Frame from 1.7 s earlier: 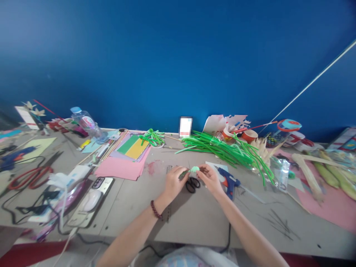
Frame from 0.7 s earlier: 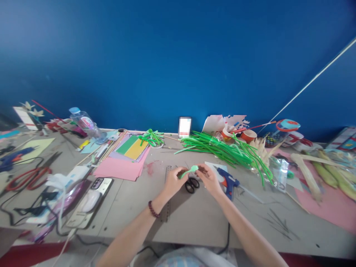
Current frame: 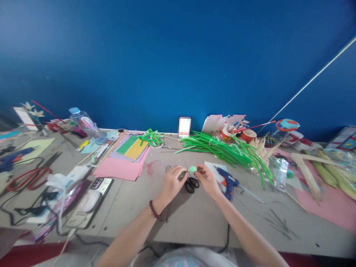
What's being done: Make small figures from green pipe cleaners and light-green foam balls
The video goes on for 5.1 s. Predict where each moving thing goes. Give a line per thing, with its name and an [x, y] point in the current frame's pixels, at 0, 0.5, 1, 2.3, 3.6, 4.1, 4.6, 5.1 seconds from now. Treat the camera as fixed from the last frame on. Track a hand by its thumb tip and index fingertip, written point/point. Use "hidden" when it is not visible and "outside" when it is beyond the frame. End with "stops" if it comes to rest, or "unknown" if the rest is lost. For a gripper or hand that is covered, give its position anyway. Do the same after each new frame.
right hand: [195, 172]/[194, 168] [194, 172]/[194, 169] [195, 172]/[195, 168] [195, 173]/[195, 169] [195, 172]/[194, 166] [194, 173]/[194, 175] stops

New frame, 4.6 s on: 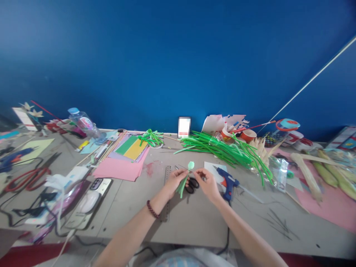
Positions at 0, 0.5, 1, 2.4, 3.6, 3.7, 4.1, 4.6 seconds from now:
right hand: [195, 172]/[195, 175] [193, 173]/[193, 176] [196, 171]/[195, 166] [196, 172]/[196, 170] stops

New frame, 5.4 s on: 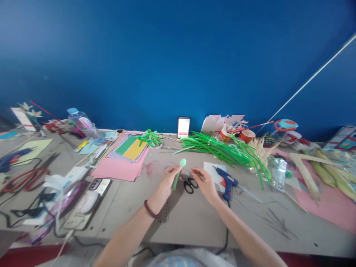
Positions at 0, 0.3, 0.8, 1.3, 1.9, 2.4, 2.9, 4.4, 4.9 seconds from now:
light-green pipe cleaner figure with ball head: [180, 169] [181, 170] [178, 167] [174, 163] [174, 163] [178, 163] [176, 162] stops
light-green pipe cleaner: [184, 150] [184, 150] [184, 150] [184, 150] [189, 133] [198, 148] [194, 160] [187, 168] [187, 169]
left hand: [182, 167]/[181, 171] [183, 168]/[182, 171] [180, 166]/[178, 166] [176, 163]/[173, 162] [177, 162]/[174, 163] [180, 166]/[178, 164] [177, 165]/[172, 159] [174, 162]/[171, 161] [175, 162]/[173, 161]
right hand: [192, 173]/[191, 171] [193, 172]/[191, 173] [197, 158]/[193, 158] [182, 150]/[181, 151] [192, 137]/[188, 133] [197, 148]/[192, 152] [187, 161]/[182, 160] [180, 169]/[174, 167] [184, 168]/[174, 168]

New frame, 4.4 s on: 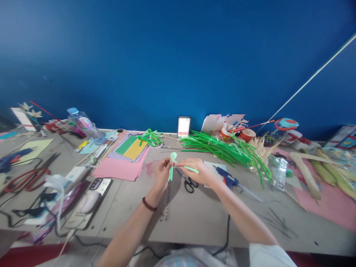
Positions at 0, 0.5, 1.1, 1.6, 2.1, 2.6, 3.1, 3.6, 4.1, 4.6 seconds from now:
light-green pipe cleaner: [187, 168] [187, 168] [187, 171] [178, 165] [179, 164] [181, 163] [182, 162] [184, 162] [188, 160] [188, 161]
left hand: [174, 161]/[171, 161] [176, 161]/[173, 161] [175, 162]/[175, 162] [176, 163]/[174, 162] [176, 163]/[176, 164] [177, 163]/[176, 165] [177, 164]/[175, 164] [179, 166]/[176, 166] [181, 165]/[179, 165] [181, 164]/[180, 168]
right hand: [181, 168]/[174, 166] [185, 168]/[175, 167] [179, 159]/[178, 165] [176, 166]/[175, 172] [176, 165]/[176, 173] [176, 164]/[177, 170] [179, 163]/[177, 163] [180, 163]/[178, 163] [183, 161]/[181, 161] [184, 162]/[180, 161]

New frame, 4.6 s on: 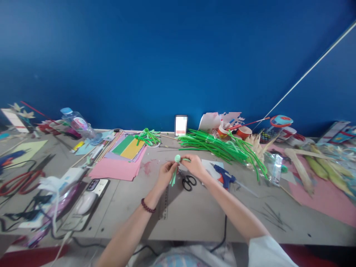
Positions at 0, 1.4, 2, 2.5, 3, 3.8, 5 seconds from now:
light-green pipe cleaner figure with ball head: [176, 165] [170, 161] [174, 163] [172, 162] [168, 161] [171, 161] [171, 162]
light-green pipe cleaner: [186, 159] [175, 162] [178, 163] [185, 161] [180, 165] [184, 163] [185, 162]
left hand: [179, 163]/[178, 166] [171, 159]/[170, 162] [176, 162]/[174, 166] [174, 161]/[173, 164] stops
right hand: [182, 161]/[178, 160] [174, 163]/[175, 167] [177, 161]/[178, 163] [179, 160]/[179, 163] [177, 164]/[175, 166] [182, 162]/[180, 164] [183, 161]/[182, 164]

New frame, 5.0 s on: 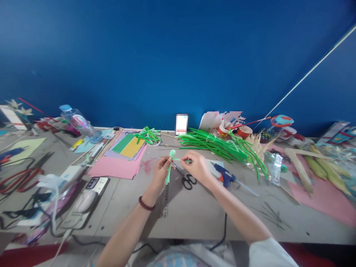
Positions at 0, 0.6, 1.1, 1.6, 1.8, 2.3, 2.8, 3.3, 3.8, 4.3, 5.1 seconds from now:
light-green pipe cleaner: [185, 161] [180, 156] [177, 159] [177, 159] [177, 160] [176, 162] [176, 163] [180, 159] [180, 160] [174, 160] [177, 158]
left hand: [173, 159]/[171, 161] [171, 157]/[170, 158] [173, 158]/[172, 160] [173, 158]/[172, 160] [174, 160]/[172, 162] [180, 164]/[177, 165] [173, 159]/[171, 163] [175, 160]/[172, 164] [178, 163]/[175, 165] [175, 159]/[172, 163] [173, 157]/[172, 160]

